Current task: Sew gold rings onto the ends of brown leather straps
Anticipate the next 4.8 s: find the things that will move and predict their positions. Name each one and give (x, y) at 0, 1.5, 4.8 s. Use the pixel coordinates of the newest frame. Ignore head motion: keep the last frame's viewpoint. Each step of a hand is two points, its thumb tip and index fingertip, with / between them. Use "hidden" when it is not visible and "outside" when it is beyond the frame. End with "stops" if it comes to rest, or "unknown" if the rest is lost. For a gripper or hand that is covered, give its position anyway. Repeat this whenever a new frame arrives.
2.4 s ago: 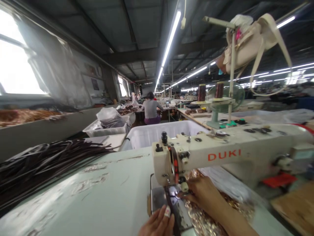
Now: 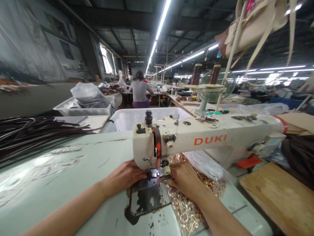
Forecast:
brown leather strap: (148, 175) (121, 196) hidden
left hand: (146, 175)/(150, 176) (137, 185)/(148, 181) unknown
right hand: (158, 182)/(173, 180) (158, 185)/(170, 182) (168, 169)/(169, 175)

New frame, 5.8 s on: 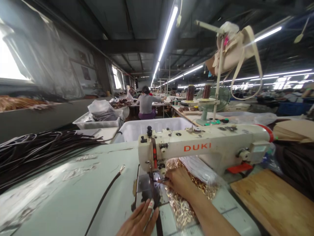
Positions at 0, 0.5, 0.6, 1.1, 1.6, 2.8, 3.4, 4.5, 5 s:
brown leather strap: (157, 213) (158, 220) (158, 221) (159, 224) (159, 226) (159, 225) (159, 224) (154, 197) (152, 182)
left hand: (147, 231)/(159, 213) (146, 231)/(160, 213) (145, 233)/(161, 212) (145, 229)/(159, 213) (146, 231)/(159, 213) (149, 233)/(158, 214) (148, 233)/(158, 215) (153, 216)/(158, 210) (153, 189)/(154, 195)

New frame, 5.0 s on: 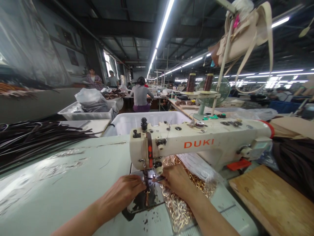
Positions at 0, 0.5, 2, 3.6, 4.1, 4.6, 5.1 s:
brown leather strap: (146, 180) hidden (43, 225) hidden hidden hidden hidden
brown leather strap: hidden hidden hidden hidden hidden (105, 184) (68, 201)
small thread snips: (158, 179) (158, 179) outside outside outside outside (191, 228)
right hand: (153, 181)/(165, 181) (153, 182)/(164, 181) outside outside unknown

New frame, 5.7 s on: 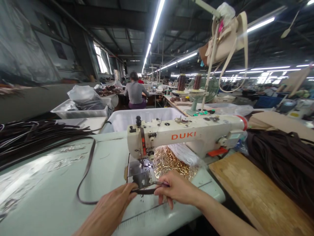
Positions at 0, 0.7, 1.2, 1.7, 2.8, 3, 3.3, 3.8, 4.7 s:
brown leather strap: (81, 182) (86, 182) (90, 181) (90, 187) (71, 195) (71, 196) (69, 195) (72, 184) (112, 136)
small thread snips: (162, 184) (165, 157) (182, 161) (168, 205) (155, 216) (157, 218) (157, 219) (152, 202) (144, 166)
gold ring clasp: hidden hidden (168, 163) (149, 190) (146, 216) (147, 214) (146, 214) (145, 201) hidden
right hand: (152, 197)/(158, 203) (163, 163)/(163, 160) (170, 165)/(168, 164) (163, 200)/(152, 199) (141, 224)/(139, 221) (143, 219)/(142, 222) (142, 221)/(144, 222) (139, 204)/(144, 217) (144, 178)/(142, 180)

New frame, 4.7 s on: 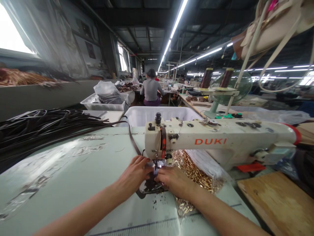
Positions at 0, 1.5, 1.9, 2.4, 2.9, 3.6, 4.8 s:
brown leather strap: (130, 131) (134, 123) (134, 122) (133, 125) (131, 125) (128, 124) (120, 135)
small thread snips: (159, 168) (162, 168) (163, 168) (163, 166) (154, 189) (146, 187) (162, 167)
left hand: (152, 175)/(155, 175) (152, 171)/(158, 169) (151, 171)/(157, 167) (152, 164)/(155, 165) (152, 164)/(151, 169) (151, 168)/(151, 170) (150, 167)/(152, 166)
right hand: (159, 181)/(157, 183) (170, 175)/(164, 175) (168, 168)/(164, 169) (166, 168)/(162, 165) (158, 178)/(157, 180) (153, 178)/(150, 180) (167, 169)/(161, 165)

